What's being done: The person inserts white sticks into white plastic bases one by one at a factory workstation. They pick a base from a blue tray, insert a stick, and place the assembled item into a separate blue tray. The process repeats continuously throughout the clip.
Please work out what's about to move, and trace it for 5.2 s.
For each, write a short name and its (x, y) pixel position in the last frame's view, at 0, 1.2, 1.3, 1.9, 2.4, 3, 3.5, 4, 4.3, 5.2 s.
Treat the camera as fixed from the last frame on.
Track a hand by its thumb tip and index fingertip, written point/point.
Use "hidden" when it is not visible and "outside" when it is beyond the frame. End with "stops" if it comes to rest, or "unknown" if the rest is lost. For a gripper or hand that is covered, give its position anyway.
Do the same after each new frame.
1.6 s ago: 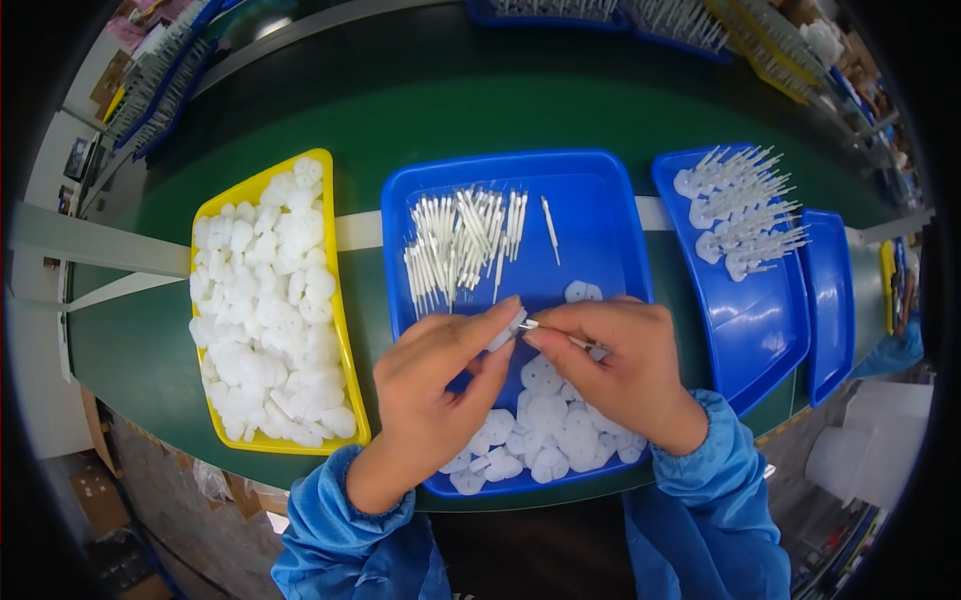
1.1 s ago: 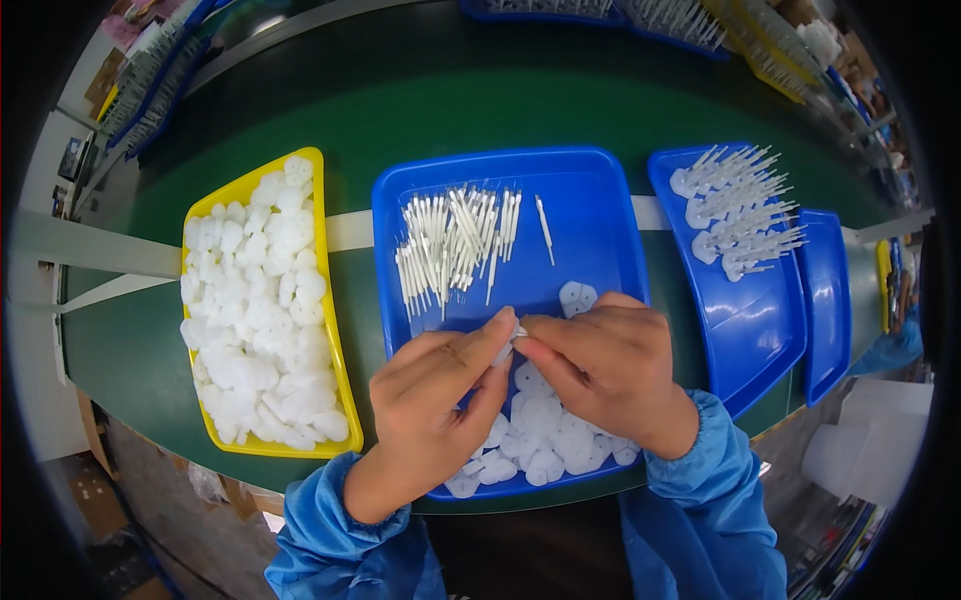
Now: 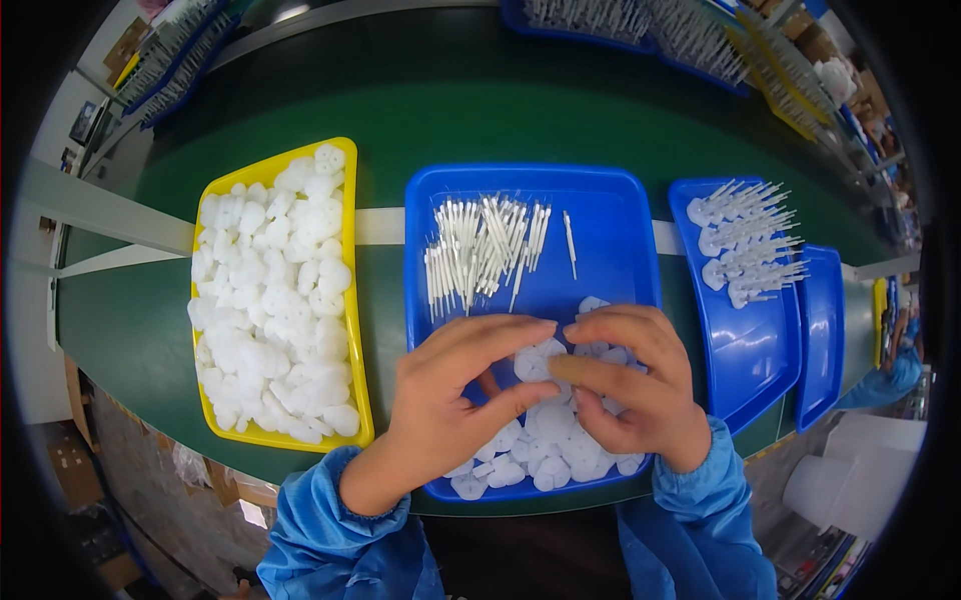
white plastic base: (539, 360) (524, 364) (518, 353) (506, 334) (516, 330) (528, 343) (527, 350) (537, 345) (534, 345) (548, 354)
white stick with metal tip: hidden (514, 406) (522, 397) (529, 383) (539, 368) (552, 391) (550, 382) hidden hidden hidden
white stick with metal tip: (571, 243) (597, 253) (590, 311) (568, 365) (552, 349) (549, 347) (545, 345) (570, 354) hidden hidden
left hand: (541, 391)/(543, 326) (516, 364)/(528, 328) (513, 353)/(526, 308) (508, 349)/(517, 302) (504, 348)/(526, 305) (516, 362)/(538, 315) (514, 365)/(534, 321) (534, 383)/(532, 318) (533, 377)/(538, 311) (526, 381)/(554, 318)
right hand: (582, 385)/(559, 367) (605, 276)/(600, 251) (594, 315)/(582, 288) (566, 371)/(556, 346) (553, 372)/(547, 341) (547, 362)/(552, 351) (545, 359)/(552, 340) (560, 365)/(571, 336) (568, 371)/(548, 349) (590, 353)/(573, 321)

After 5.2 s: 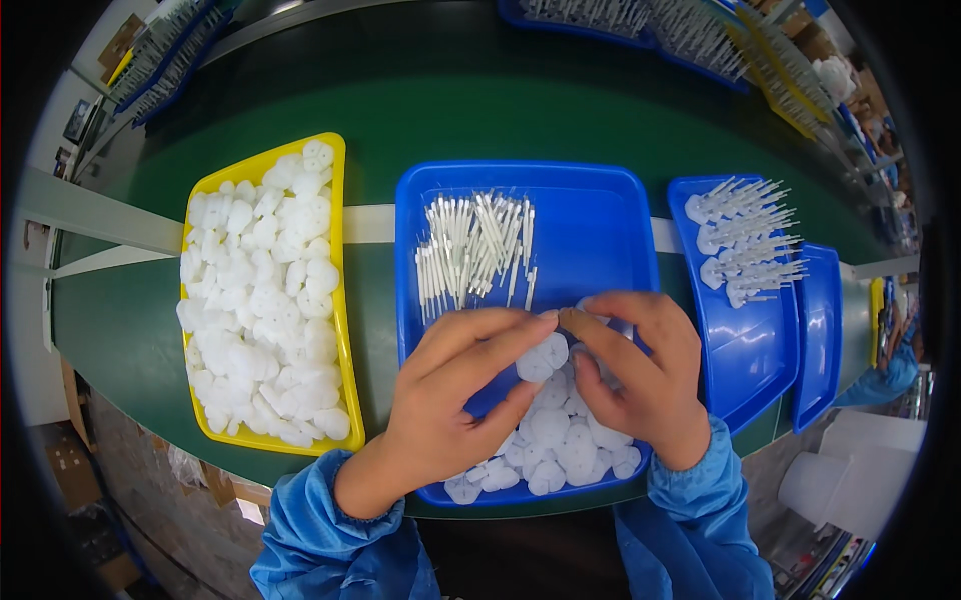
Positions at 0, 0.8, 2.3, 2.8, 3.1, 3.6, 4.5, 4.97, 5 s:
white plastic base: (542, 357) (488, 301) (521, 331) (519, 336) (522, 342) (525, 353) (537, 372) (529, 345) (530, 344)
white stick with metal tip: hidden (515, 355) (534, 382) (541, 389) (542, 391) hidden hidden hidden hidden
white stick with metal tip: hidden (538, 336) (543, 377) (550, 382) (549, 385) hidden hidden hidden hidden
white stick with metal tip: (530, 289) (611, 296) (549, 338) (574, 355) (576, 358) hidden hidden hidden hidden
left hand: (520, 385)/(548, 320) (472, 345)/(495, 263) (499, 354)/(524, 312) (498, 361)/(523, 318) (498, 366)/(522, 321) (534, 379)/(528, 317) (521, 387)/(545, 333) (483, 382)/(515, 307) (485, 382)/(518, 308)
right hand: (586, 356)/(568, 324) (594, 305)/(597, 292) (541, 358)/(546, 346) (541, 350)/(550, 336) (538, 353)/(545, 339) (567, 375)/(550, 353) (548, 368)/(554, 345) (554, 359)/(558, 346) (556, 358)/(561, 345)

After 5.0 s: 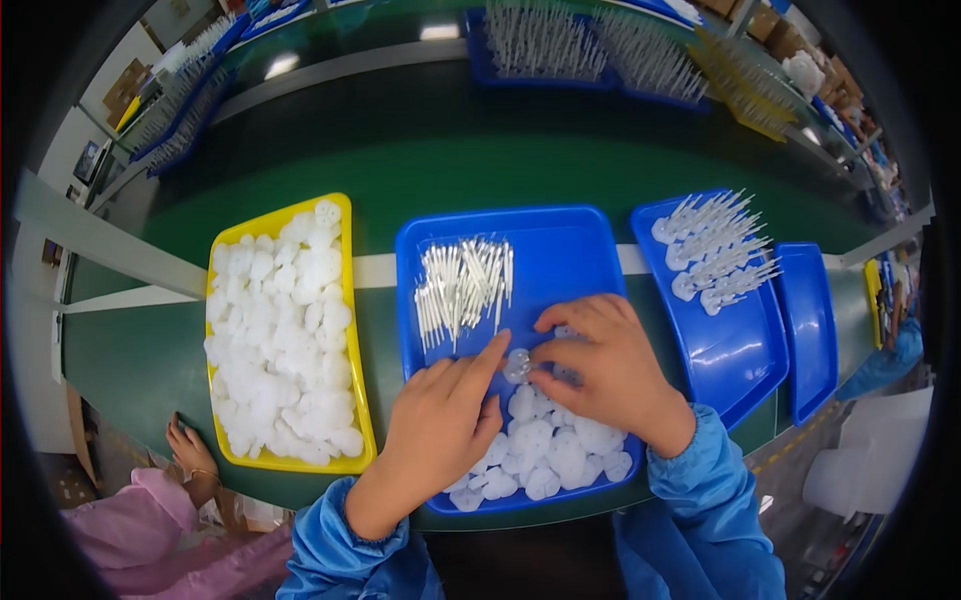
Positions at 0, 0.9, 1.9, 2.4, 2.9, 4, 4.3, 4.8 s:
white plastic base: (518, 364) (516, 363) (690, 310) stops
white plastic base: (568, 331) (568, 331) (568, 331) (537, 325) (500, 316) (517, 338) stops
white stick with metal tip: hidden hidden hidden hidden (529, 272) (545, 353) (539, 344) (542, 339)
left hand: (482, 402)/(503, 333) (499, 361)/(497, 354) (514, 382)/(529, 346) (531, 374)/(547, 353) (503, 333)/(506, 294) (502, 353)/(522, 311) (503, 364)/(525, 319) (522, 374)/(523, 317)
right hand: (543, 376)/(546, 363) (524, 359)/(529, 356) (656, 362)/(662, 353) (480, 277)/(486, 260) (537, 301)/(540, 280) (536, 361)/(544, 346) (539, 356)/(551, 346) (536, 354)/(544, 341)

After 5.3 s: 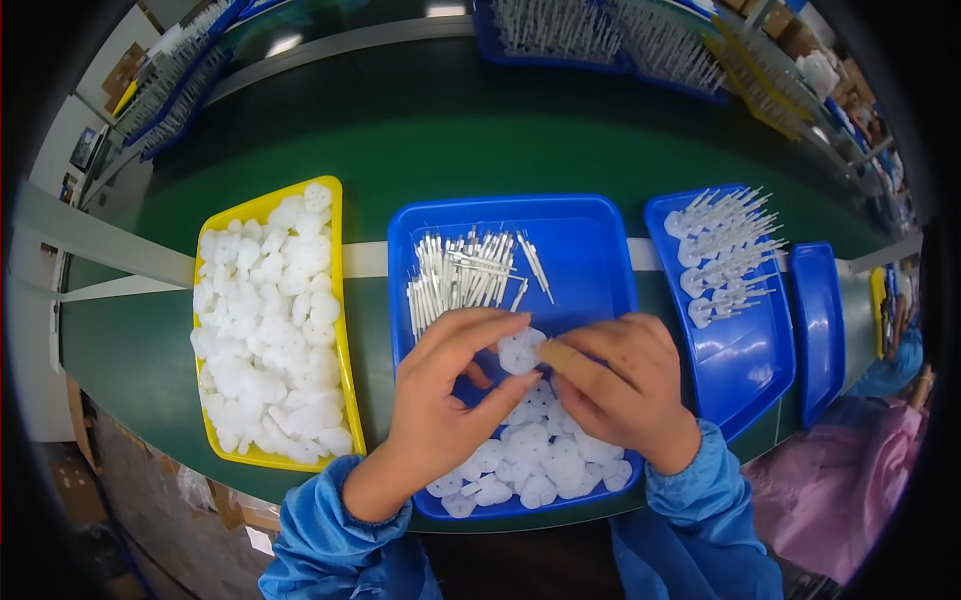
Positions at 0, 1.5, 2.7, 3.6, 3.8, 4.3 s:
white plastic base: (521, 351) (489, 321) (504, 337) (510, 340) (517, 344) (519, 350)
white stick with metal tip: hidden (509, 374) (528, 391) (523, 389) (536, 396) (541, 387)
white stick with metal tip: hidden (565, 312) (561, 359) (541, 359) (540, 353) (542, 349)
left hand: (520, 379)/(523, 321) (487, 334)/(495, 288) (495, 354)/(503, 311) (503, 354)/(513, 317) (508, 362)/(521, 324) (506, 371)/(521, 330)
right hand: (565, 374)/(541, 348) (576, 322)/(570, 304) (550, 365)/(557, 350) (538, 370)/(546, 354) (535, 372)/(544, 360) (536, 363)/(547, 353)

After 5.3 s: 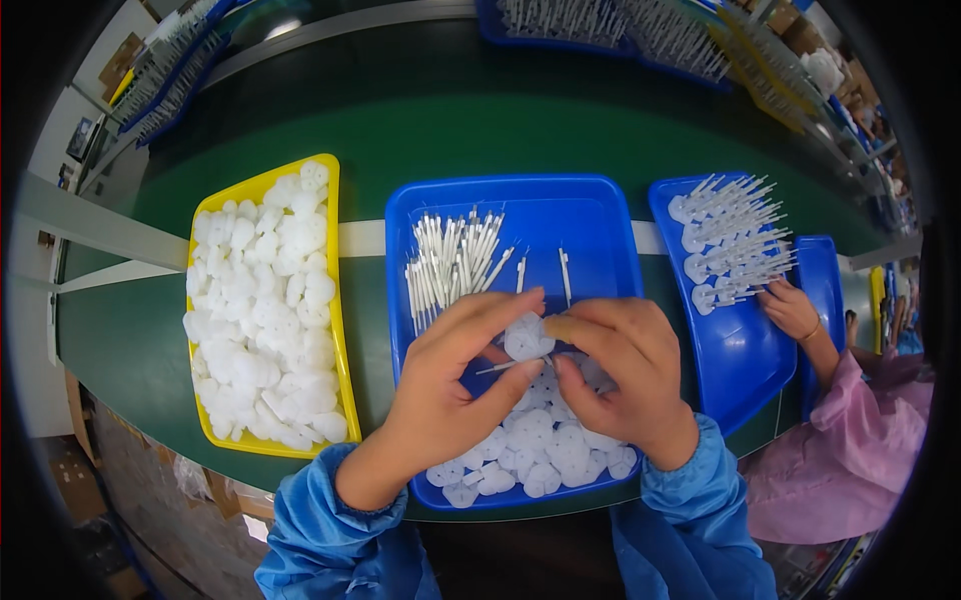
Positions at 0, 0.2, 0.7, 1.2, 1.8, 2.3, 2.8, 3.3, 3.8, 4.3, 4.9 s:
white plastic base: (527, 337) (528, 336) (486, 321) (515, 320) (514, 316) (520, 319) (524, 331) (525, 338) (522, 337) (532, 342) (519, 319)
white stick with metal tip: hidden hidden (466, 386) (530, 371) (533, 358) (534, 368) (539, 379) (545, 378) hidden hidden hidden
white stick with metal tip: hidden hidden (498, 373) (557, 363) (541, 354) (541, 365) (548, 378) (553, 376) hidden hidden hidden
white stick with metal tip: hidden hidden (530, 333) (568, 338) (546, 332) (546, 333) (547, 332) hidden hidden hidden hidden
left hand: (530, 367)/(539, 292) (528, 365)/(542, 296) (480, 326)/(490, 281) (503, 355)/(523, 281) (498, 342)/(520, 298) (499, 347)/(526, 302) (500, 352)/(533, 310) (500, 362)/(528, 315) (531, 367)/(521, 296) (534, 377)/(536, 306) (494, 350)/(505, 260)
right hand: (562, 363)/(548, 327) (571, 381)/(556, 356) (552, 345)/(545, 324) (556, 347)/(558, 323) (546, 355)/(547, 334) (538, 357)/(541, 347) (539, 348)/(548, 341) (535, 346)/(548, 336) (564, 362)/(546, 333) (570, 374)/(548, 346) (544, 338)/(546, 318)

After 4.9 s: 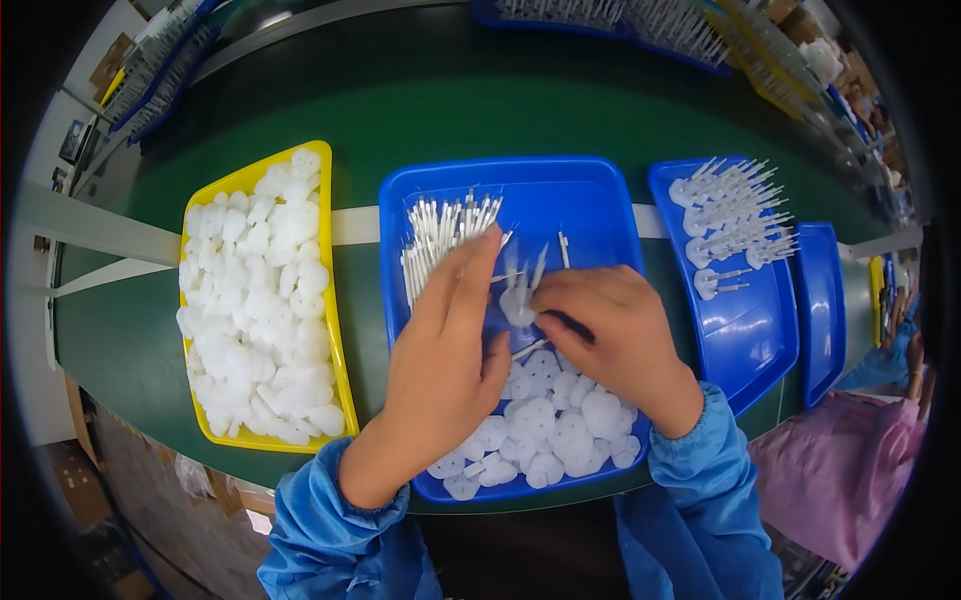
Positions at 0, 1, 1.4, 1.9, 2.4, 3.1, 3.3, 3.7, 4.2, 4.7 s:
white plastic base: (518, 304) (633, 334) hidden hidden hidden hidden hidden hidden hidden hidden
white plastic base: hidden hidden hidden hidden hidden (514, 284) (507, 280) (501, 278) (513, 285) (519, 303)
white stick with metal tip: (565, 252) (565, 252) (565, 252) (565, 252) (566, 271) (571, 286) (557, 311) (552, 305) (568, 316) (544, 302)
left hand: (493, 338)/(502, 244) (476, 356)/(487, 318) (493, 359)/(506, 331) (495, 350)/(501, 318) (507, 334)/(515, 318) (521, 302)/(518, 267) (510, 289)/(505, 248) (504, 300)/(503, 251) (511, 309)/(518, 263) (510, 325)/(525, 275)
right hand: (544, 324)/(545, 304) (656, 346)/(663, 341) (744, 298)/(750, 293) (659, 344)/(666, 332) (572, 280)/(565, 262) (563, 298)/(564, 275) (553, 313)/(549, 296) (552, 318)/(546, 295) (544, 313)/(551, 293) (550, 311)/(561, 304)

